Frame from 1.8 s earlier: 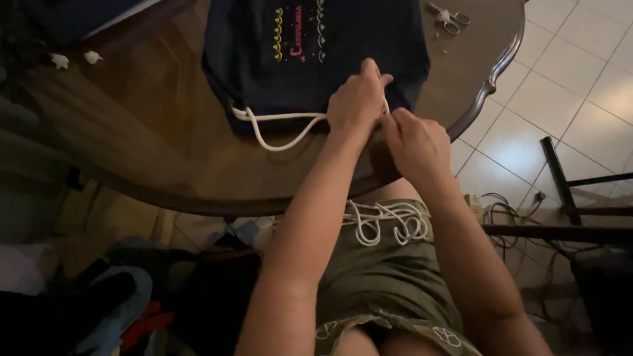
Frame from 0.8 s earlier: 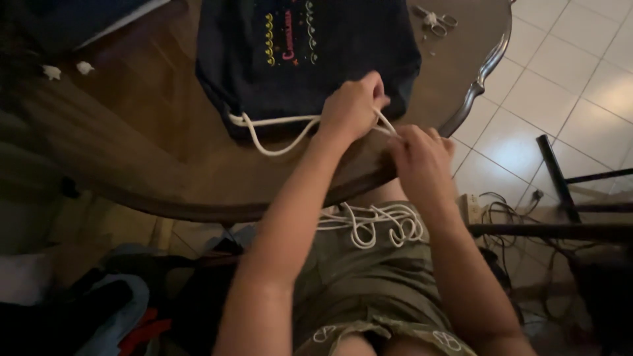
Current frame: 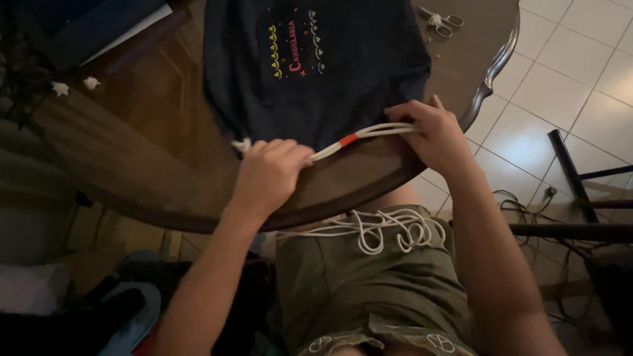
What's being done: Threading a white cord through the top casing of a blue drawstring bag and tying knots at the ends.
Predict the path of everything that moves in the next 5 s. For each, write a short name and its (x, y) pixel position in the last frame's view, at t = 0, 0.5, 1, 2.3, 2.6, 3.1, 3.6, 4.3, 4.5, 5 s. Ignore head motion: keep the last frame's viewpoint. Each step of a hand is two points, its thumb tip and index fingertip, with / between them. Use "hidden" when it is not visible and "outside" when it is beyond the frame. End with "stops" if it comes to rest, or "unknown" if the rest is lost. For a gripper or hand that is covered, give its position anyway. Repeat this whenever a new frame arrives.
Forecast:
navy drawstring bag with white cords: (315, 57) (323, 56) (308, 72) (312, 68) (311, 51) (318, 36) (314, 34) (317, 31) (317, 30) (316, 48)
pink hairbrush: hidden hidden hidden hidden hidden hidden (348, 70) (319, 58) hidden hidden
left hand: (311, 159)/(310, 159) (246, 184)/(243, 152) (330, 234)/(339, 204) (293, 77)/(268, 51) (309, 95)/(308, 66) (301, 19)/(303, 12) (288, 32)/(298, 22) (303, 38)/(308, 35) (304, 44)/(311, 44) (261, 149)/(263, 103)
right hand: (397, 132)/(390, 114) (394, 126)/(401, 109) (434, 96)/(412, 76) (342, 96)/(342, 60) (343, 88)/(345, 72) (304, 72)/(306, 56) (394, 100)/(395, 81) (333, 89)/(324, 84) (329, 76)/(320, 74) (470, 92)/(467, 70)

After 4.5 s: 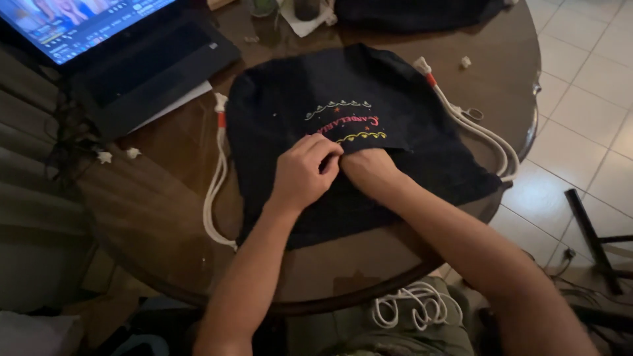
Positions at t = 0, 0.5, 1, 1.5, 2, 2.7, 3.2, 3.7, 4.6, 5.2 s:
navy drawstring bag with white cords: (348, 140) (345, 149) (347, 155) (344, 148) (348, 145) (352, 145) (346, 146) stops
left hand: (335, 152)/(342, 152) (287, 240)/(292, 196) (206, 245)/(216, 240) (233, 248)/(237, 230) (205, 243)/(202, 249) (272, 240)/(252, 253) (265, 247)/(258, 242) (271, 236)/(257, 246) (298, 233)/(288, 243) (270, 236)/(253, 249)
right hand: (353, 159)/(344, 156) (491, 197)/(488, 178) (510, 168)/(502, 170) (487, 186)/(476, 169) (519, 171)/(515, 173) (488, 173)/(489, 183) (482, 185)/(482, 160) (465, 190)/(474, 194) (427, 207)/(447, 202) (458, 183)/(477, 190)

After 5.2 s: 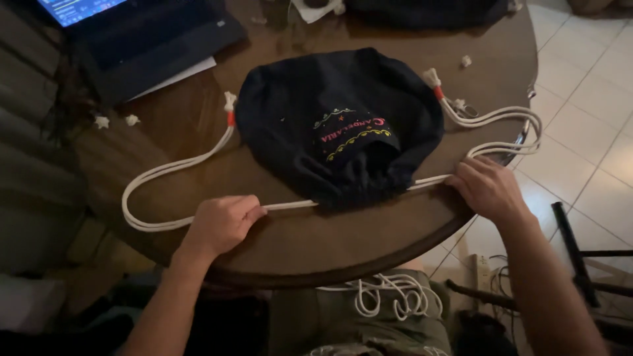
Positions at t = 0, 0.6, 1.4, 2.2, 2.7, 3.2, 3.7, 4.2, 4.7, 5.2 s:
navy drawstring bag with white cords: (341, 125) (343, 130) (341, 144) (340, 148) (342, 144) (346, 157) (344, 162) (340, 174) (343, 158) (344, 131)
left hand: (262, 210)/(244, 221) (322, 217)/(305, 221) (295, 235)/(272, 243) (323, 221)/(320, 221) (341, 154)/(346, 143) (304, 131)/(315, 102) (242, 109)/(253, 98) (335, 96)/(334, 98) (288, 59)/(285, 68) (304, 176)/(311, 126)
right hand: (449, 174)/(467, 182) (407, 203)/(429, 207) (420, 207)/(438, 208) (391, 196)/(393, 182) (356, 200)/(371, 193) (369, 203)/(379, 202) (384, 215)/(374, 204) (389, 251)/(397, 218) (423, 216)/(425, 180) (439, 149)/(444, 106)

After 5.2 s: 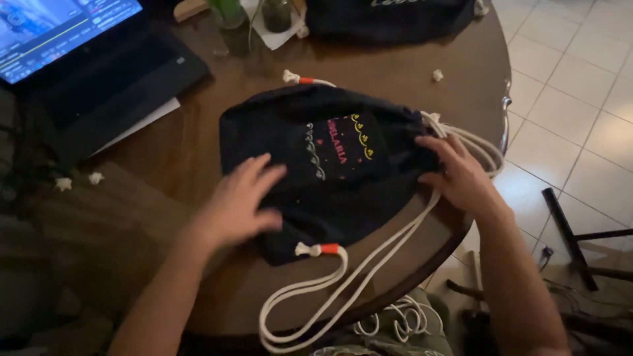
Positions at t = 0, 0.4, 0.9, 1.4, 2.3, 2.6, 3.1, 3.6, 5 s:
navy drawstring bag with white cords: (318, 166) (259, 173) (250, 170) (234, 170) (231, 166) stops
left hand: (281, 223)/(282, 169) (165, 220)/(168, 170) (240, 196)/(209, 151) (221, 169)/(238, 140) (337, 117)/(343, 108) (334, 115)/(338, 118) (338, 118)/(347, 117) (343, 127)/(351, 122) (345, 119)/(345, 109)
right hand: (418, 178)/(417, 135) (420, 174)/(431, 175) (440, 95)/(442, 85) (352, 112)/(357, 109) (349, 125)/(354, 119) (351, 120)/(350, 114) (351, 108)/(349, 104) (425, 129)/(425, 123) (367, 96)/(363, 91)

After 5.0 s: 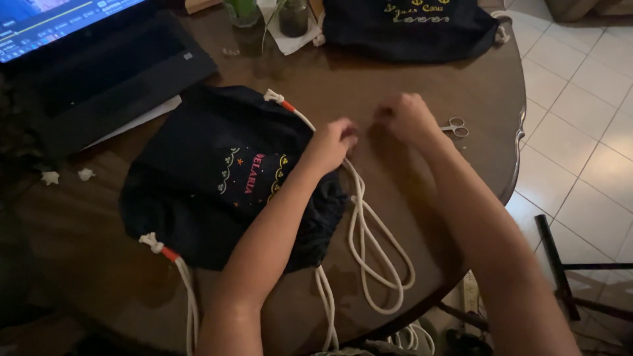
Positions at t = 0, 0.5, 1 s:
left hand: (357, 139)/(358, 128) (373, 132)/(377, 131) (91, 224)/(98, 223)
right hand: (382, 117)/(378, 110) (382, 143)/(384, 115) (389, 253)/(380, 240)

